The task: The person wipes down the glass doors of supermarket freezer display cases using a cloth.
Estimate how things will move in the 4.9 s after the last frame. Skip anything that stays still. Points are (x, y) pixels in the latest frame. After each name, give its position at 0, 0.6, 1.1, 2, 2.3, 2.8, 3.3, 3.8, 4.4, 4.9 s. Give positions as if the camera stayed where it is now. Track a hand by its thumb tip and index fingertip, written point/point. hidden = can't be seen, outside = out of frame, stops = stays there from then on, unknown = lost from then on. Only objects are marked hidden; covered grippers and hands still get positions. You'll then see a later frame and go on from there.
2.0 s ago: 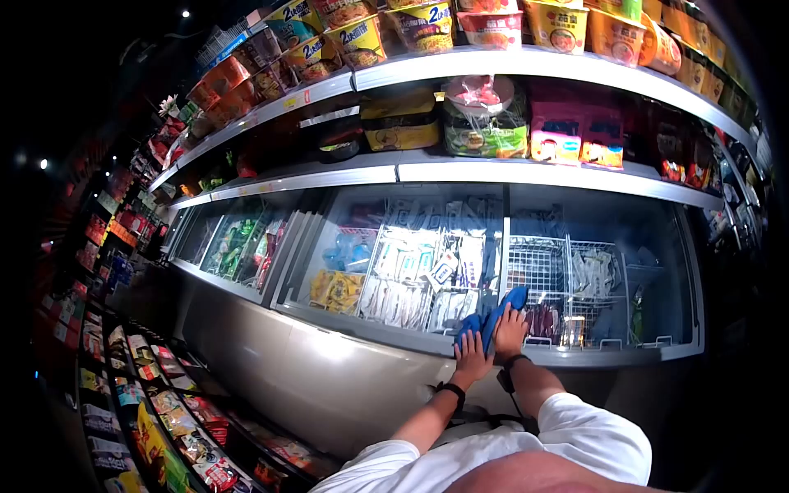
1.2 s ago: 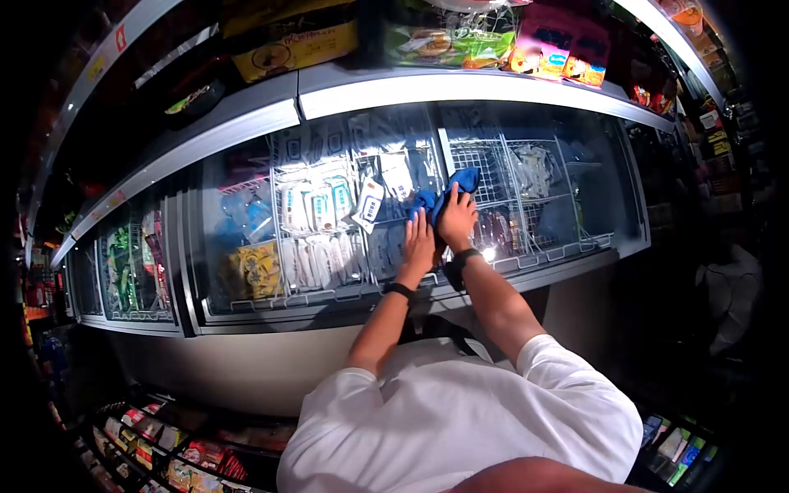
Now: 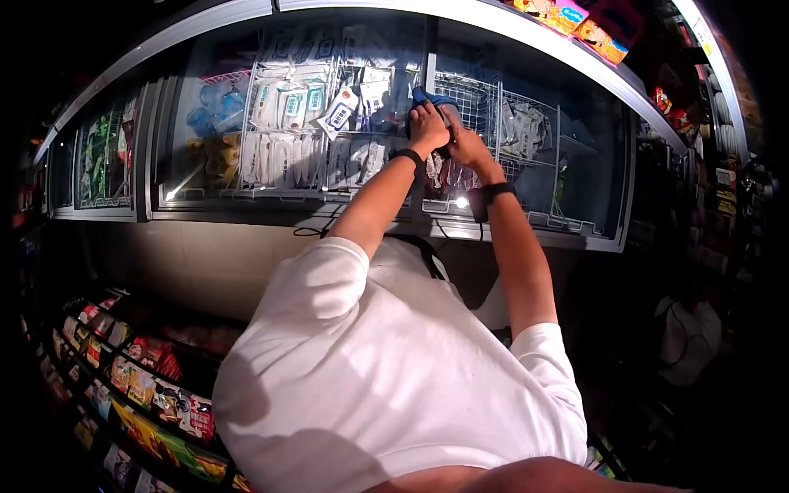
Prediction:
blue and grey cleaning cloth: (434, 115) (389, 131) (227, 193) (393, 163) (389, 170) (361, 182) (239, 194) (182, 191) (318, 148) (281, 182)
left hand: (442, 128)/(425, 105) (382, 164)/(373, 147) (219, 203)/(218, 197) (371, 186)/(376, 177) (369, 195)/(368, 184) (333, 204)/(328, 203) (224, 202)/(223, 198) (183, 210)/(179, 193) (321, 173)/(311, 155) (270, 201)/(268, 203)
right hand: (447, 140)/(446, 111) (383, 167)/(397, 144) (231, 212)/(237, 198) (388, 184)/(399, 177) (383, 193)/(400, 180) (372, 195)/(389, 178) (251, 207)/(258, 204) (199, 211)/(196, 193) (329, 170)/(343, 148) (282, 203)/(303, 184)

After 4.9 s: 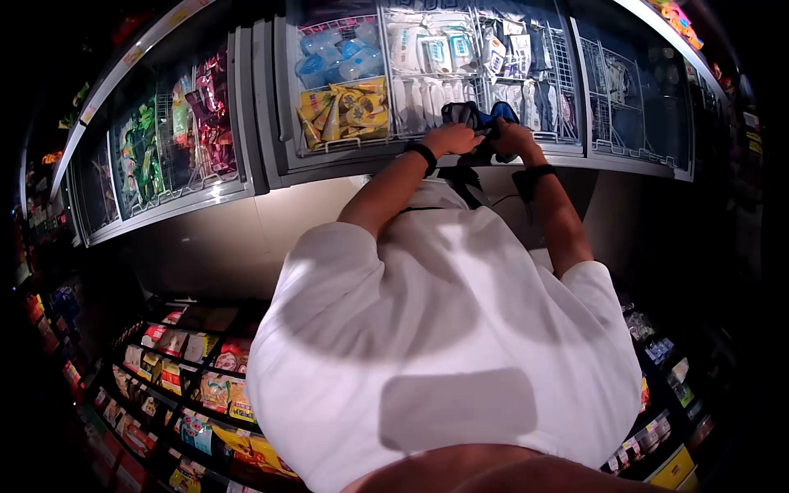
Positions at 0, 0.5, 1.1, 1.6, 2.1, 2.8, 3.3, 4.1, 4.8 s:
blue and grey cleaning cloth: (482, 121) (317, 138) (294, 113) (403, 100) (364, 147) (234, 170) (224, 96) (219, 148) (203, 144)
left hand: (481, 140)/(465, 143) (322, 149)/(312, 163) (313, 143)/(309, 140) (398, 148)/(397, 142) (351, 160)/(350, 143) (232, 195)/(222, 181) (231, 122)/(220, 114) (215, 186)/(218, 166) (195, 185)/(198, 174)
right hand: (486, 142)/(499, 123) (336, 162)/(343, 139) (299, 108)/(295, 97) (418, 107)/(419, 89) (377, 151)/(380, 135) (251, 175)/(239, 149) (225, 111)/(216, 84) (225, 160)/(228, 133) (209, 144)/(213, 117)

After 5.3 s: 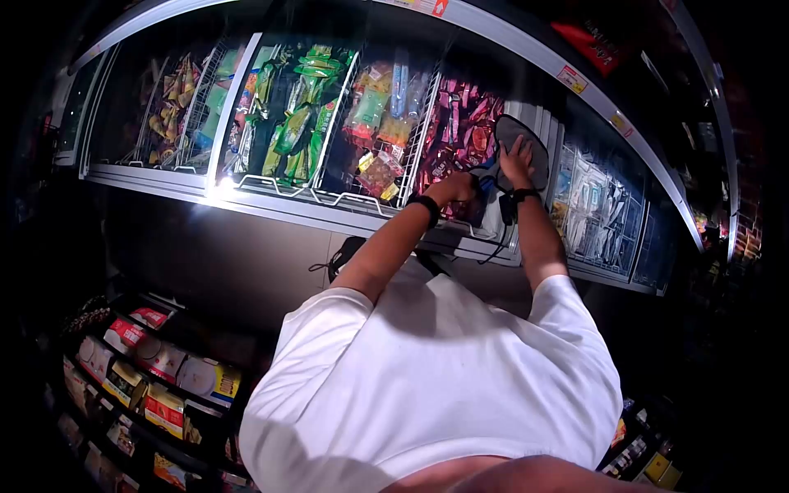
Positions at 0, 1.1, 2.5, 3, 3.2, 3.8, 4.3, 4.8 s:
blue and grey cleaning cloth: (512, 160) (366, 173) (470, 240) (320, 198) (223, 186) (250, 136) (396, 94) (471, 191)
left hand: (477, 193)/(474, 188) (306, 218)/(300, 220) (451, 246)/(453, 229) (304, 200)/(306, 185) (215, 188)/(211, 175) (236, 132)/(232, 118) (387, 89)/(388, 65) (460, 198)/(467, 171)
right hand: (499, 143)/(521, 135) (342, 162)/(371, 146) (460, 251)/(471, 244) (308, 187)/(326, 189) (215, 177)/(230, 178) (234, 128)/(245, 125) (391, 102)/(401, 88) (463, 197)/(480, 189)

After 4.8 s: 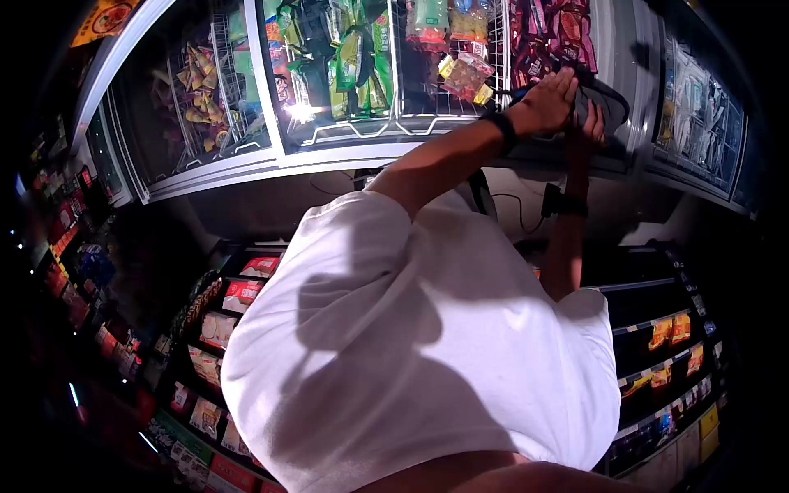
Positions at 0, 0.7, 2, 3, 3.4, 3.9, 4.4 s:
blue and grey cleaning cloth: (582, 104) (389, 124) outside (157, 145) (147, 171) (170, 145) (227, 149)
left hand: (571, 113)/(574, 80) (374, 167)/(363, 132) (84, 270)/(77, 270) (145, 190)/(143, 181) (145, 183)/(144, 174) (177, 144)/(171, 127) (239, 153)/(247, 131)
right hand: (574, 112)/(592, 100) (373, 133)/(385, 104) outside (161, 164)/(153, 152) (154, 192)/(148, 183) (177, 172)/(178, 159) (216, 182)/(224, 173)

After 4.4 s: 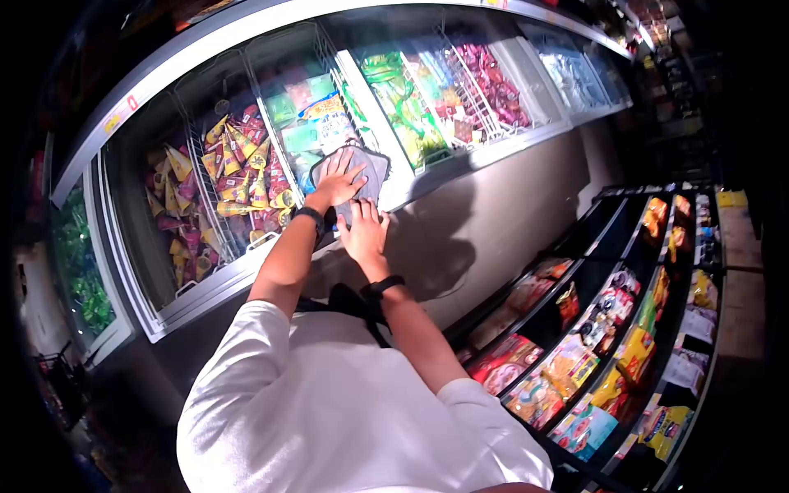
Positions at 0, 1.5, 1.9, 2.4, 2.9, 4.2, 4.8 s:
blue and grey cleaning cloth: (354, 176) (169, 289) (221, 201) (342, 159) (250, 222) (170, 267) (322, 136)
left hand: (366, 181)/(363, 165) (172, 304)/(164, 287) (227, 204)/(219, 193) (356, 168)/(359, 153) (251, 227)/(256, 216) (168, 273)/(158, 263) (317, 138)/(316, 117)
right hand: (342, 218)/(355, 202) (176, 309)/(178, 293) (215, 235)/(230, 227) (328, 182)/(349, 175) (240, 247)/(258, 242) (174, 288)/(177, 274) (312, 164)/(327, 150)

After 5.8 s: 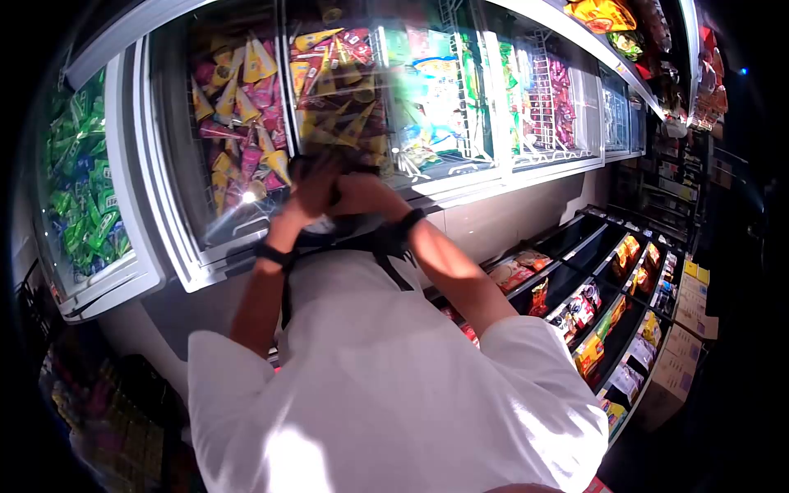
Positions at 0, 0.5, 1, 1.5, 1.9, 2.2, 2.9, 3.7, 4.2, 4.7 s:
blue and grey cleaning cloth: (330, 185) (221, 217) (224, 227) (247, 238) (343, 198) (421, 186) (400, 221) (351, 211) (438, 189) (384, 196)
left hand: (326, 190)/(338, 165) (221, 224)/(206, 199) (217, 221)/(201, 203) (256, 241)/(230, 234) (340, 222)/(318, 213) (406, 206)/(388, 184) (373, 256)/(374, 241) (323, 229)/(329, 205) (407, 218)/(411, 197) (365, 237)/(361, 208)
right hand: (329, 212)/(343, 199) (232, 236)/(231, 217) (224, 229)/(230, 211) (258, 240)/(258, 222) (354, 224)/(356, 208) (431, 214)/(432, 200) (413, 232)/(416, 216) (377, 245)/(374, 225) (450, 212)/(455, 197) (403, 225)/(399, 194)

